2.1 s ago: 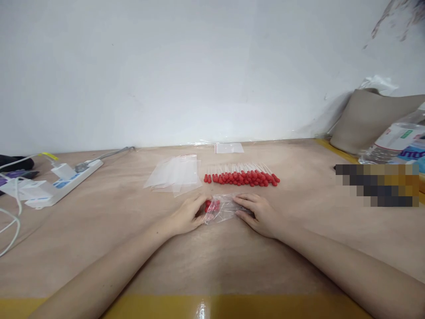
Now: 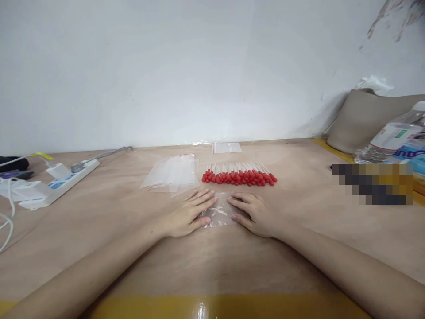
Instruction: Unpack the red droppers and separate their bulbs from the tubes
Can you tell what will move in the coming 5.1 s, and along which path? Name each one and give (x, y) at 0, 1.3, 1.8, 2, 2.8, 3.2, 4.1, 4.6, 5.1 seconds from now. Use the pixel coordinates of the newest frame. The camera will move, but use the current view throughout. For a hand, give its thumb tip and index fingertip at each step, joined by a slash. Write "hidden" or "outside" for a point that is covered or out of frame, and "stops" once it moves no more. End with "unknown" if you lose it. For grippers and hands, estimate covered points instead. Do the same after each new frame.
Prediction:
clear zip bag: (218, 211) (178, 175) (169, 170) (165, 171) stops
stack of clear zip bags: (169, 173) (164, 172) (153, 169) (145, 170) stops
left hand: (210, 218)/(219, 199) (180, 169)/(176, 160) (181, 180)/(185, 173) (190, 171)/(190, 171) (201, 196)/(200, 194) (206, 201)/(204, 199) (208, 199)/(208, 203) (206, 198)/(205, 209) (211, 202)/(212, 202)
right hand: (235, 217)/(228, 201) (236, 217)/(228, 201) (236, 217)/(229, 201) (236, 217)/(229, 202) (236, 208)/(235, 185) (221, 201)/(218, 194) (217, 200)/(216, 199) (218, 200)/(218, 200) (216, 204)/(216, 204)

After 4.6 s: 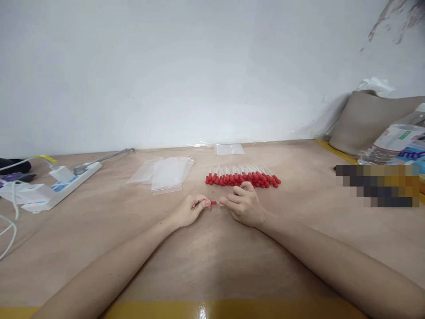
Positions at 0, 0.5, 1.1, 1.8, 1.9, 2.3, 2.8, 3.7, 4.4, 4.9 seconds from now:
red dropper bulb: (212, 203) (213, 203) (210, 207) (189, 178) (189, 179) (194, 180) hidden hidden (189, 181) (189, 181)
clear dropper tube: (222, 203) (220, 204) (219, 206) (218, 193) (214, 192) (215, 196) stops
red dropper bulb: hidden hidden hidden hidden hidden hidden (211, 178) (205, 184) (210, 202) (208, 206)
clear dropper tube: hidden hidden hidden hidden hidden hidden (214, 169) (217, 174) (216, 201) (214, 206)
left hand: (210, 200)/(209, 211) (216, 204)/(216, 204) (208, 206)/(208, 211) (191, 180)/(192, 179) (192, 180)/(192, 180) (200, 181)/(198, 179) (215, 176)/(212, 176) (199, 188)/(204, 185) (214, 202)/(215, 199) (209, 207)/(209, 209)
right hand: (223, 202)/(222, 202) (221, 206)/(220, 206) (229, 205)/(221, 205) (221, 196)/(219, 198) (217, 197)/(216, 199) (210, 211)/(212, 201) (219, 206)/(219, 204) (226, 194)/(223, 177) (218, 201)/(216, 200) (219, 206)/(216, 206)

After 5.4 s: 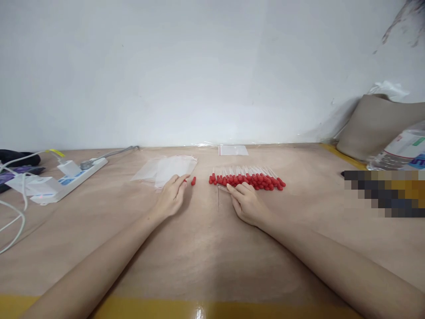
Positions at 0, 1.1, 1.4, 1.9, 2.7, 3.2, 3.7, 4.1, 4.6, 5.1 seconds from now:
clear dropper tube: (225, 189) (223, 198) stops
red dropper bulb: hidden (212, 178) (213, 178) (210, 198) (215, 204) (214, 208) (212, 208) (198, 202) (182, 171) (187, 177)
clear dropper tube: hidden (214, 170) (215, 169) (224, 195) (223, 204) (221, 208) (220, 208) (229, 196) (227, 192) (225, 198)
left hand: (184, 183)/(190, 177) (210, 171)/(204, 174) (217, 174)/(210, 178) (211, 200)/(206, 198) (217, 204)/(217, 203) (214, 206)/(215, 207) (212, 206)/(211, 211) (201, 196)/(200, 206) (183, 173)/(184, 169) (192, 173)/(188, 174)
right hand: (234, 196)/(227, 187) (218, 211)/(218, 196) (220, 208)/(219, 194) (228, 199)/(224, 186) (225, 206)/(228, 210) (226, 211)/(226, 212) (229, 211)/(224, 213) (238, 204)/(229, 203) (235, 195)/(233, 197) (223, 210)/(226, 203)

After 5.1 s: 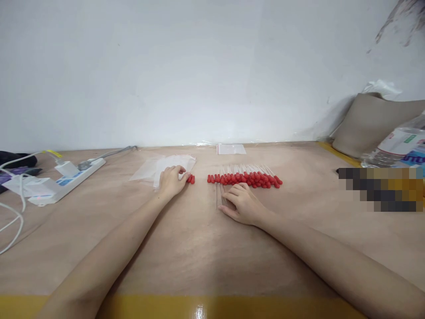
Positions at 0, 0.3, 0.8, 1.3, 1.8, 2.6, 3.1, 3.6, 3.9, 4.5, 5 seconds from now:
red dropper bulb: (210, 179) (210, 179) (206, 178) (203, 192) (213, 198) (209, 206) (180, 171) (201, 197) (201, 200) (184, 171) hidden
clear dropper tube: hidden hidden (209, 168) (217, 192) (221, 198) (217, 206) (227, 186) (228, 189) (229, 194) (222, 196) hidden
left hand: (190, 173)/(186, 173) (210, 173)/(205, 175) (206, 171)/(202, 172) (203, 193)/(205, 191) (212, 200)/(214, 196) (208, 205)/(208, 210) (175, 172)/(183, 169) (202, 192)/(195, 189) (203, 207)/(198, 202) (185, 174)/(182, 172) (213, 175)/(205, 180)
right hand: (221, 208)/(223, 201) (221, 210)/(221, 201) (221, 208)/(221, 196) (225, 198)/(222, 186) (223, 199)/(221, 199) (232, 203)/(221, 207) (238, 191)/(232, 187) (238, 193)/(233, 193) (234, 197)/(229, 197) (224, 209)/(223, 199) (220, 210)/(220, 197)

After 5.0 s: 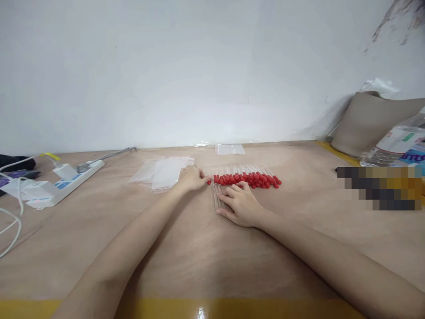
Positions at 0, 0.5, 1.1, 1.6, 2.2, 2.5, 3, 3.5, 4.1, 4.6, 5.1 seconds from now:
red dropper bulb: (209, 182) (202, 177) (208, 201) (211, 209) (208, 211) (196, 202) (181, 167) (184, 175) hidden hidden hidden
clear dropper tube: (212, 171) (207, 167) (220, 202) (219, 208) (215, 210) (227, 190) (228, 193) (223, 198) hidden hidden hidden
red dropper bulb: hidden hidden hidden hidden hidden hidden hidden (215, 179) (215, 177) (202, 174) (213, 197)
clear dropper tube: hidden hidden hidden hidden hidden hidden hidden hidden (217, 169) (210, 167) (223, 195)
left hand: (211, 176)/(203, 181) (203, 179)/(199, 184) (210, 203)/(211, 196) (211, 209)/(212, 212) (209, 210)/(207, 216) (197, 196)/(197, 206) (180, 169)/(181, 162) (187, 174)/(186, 173) (219, 183)/(218, 178) (202, 177)/(205, 176) (206, 202)/(211, 199)
right hand: (219, 211)/(219, 198) (225, 198)/(225, 184) (222, 202)/(219, 199) (222, 208)/(220, 207) (227, 207)/(220, 209) (235, 195)/(229, 192) (235, 195)/(233, 197) (223, 208)/(223, 198) (220, 212)/(222, 201) (224, 205)/(222, 192) (226, 198)/(221, 190)

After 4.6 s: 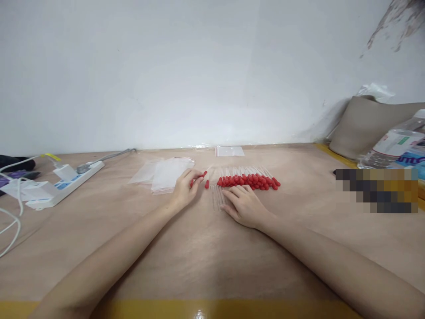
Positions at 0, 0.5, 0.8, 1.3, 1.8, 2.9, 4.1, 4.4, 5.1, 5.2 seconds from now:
red dropper bulb: (202, 175) (213, 198) (214, 201) (213, 205) (211, 210) (179, 172) hidden hidden hidden hidden
clear dropper tube: (210, 168) (223, 196) (221, 201) (219, 205) (218, 209) (228, 196) (224, 199) hidden hidden hidden
red dropper bulb: (207, 184) (207, 184) (207, 184) (207, 184) (207, 184) (207, 184) (201, 179) (201, 194) (215, 199) (215, 200)
clear dropper tube: (209, 175) (209, 175) (209, 175) (209, 175) (209, 175) (209, 175) (207, 170) (216, 187) (222, 199) (221, 200)
left hand: (202, 178)/(205, 177) (206, 203)/(211, 200) (216, 204)/(219, 198) (216, 205)/(214, 207) (213, 207)/(208, 213) (179, 174)/(178, 173) (204, 178)/(199, 183) (202, 196)/(198, 197) (218, 202)/(220, 198) (217, 202)/(218, 199)
right hand: (223, 206)/(222, 193) (226, 199)/(221, 191) (224, 201)/(221, 199) (225, 204)/(223, 202) (228, 204)/(223, 206) (235, 196)/(231, 197) (222, 213)/(221, 199) (227, 202)/(226, 188) (224, 201)/(221, 200) (224, 201)/(222, 200)

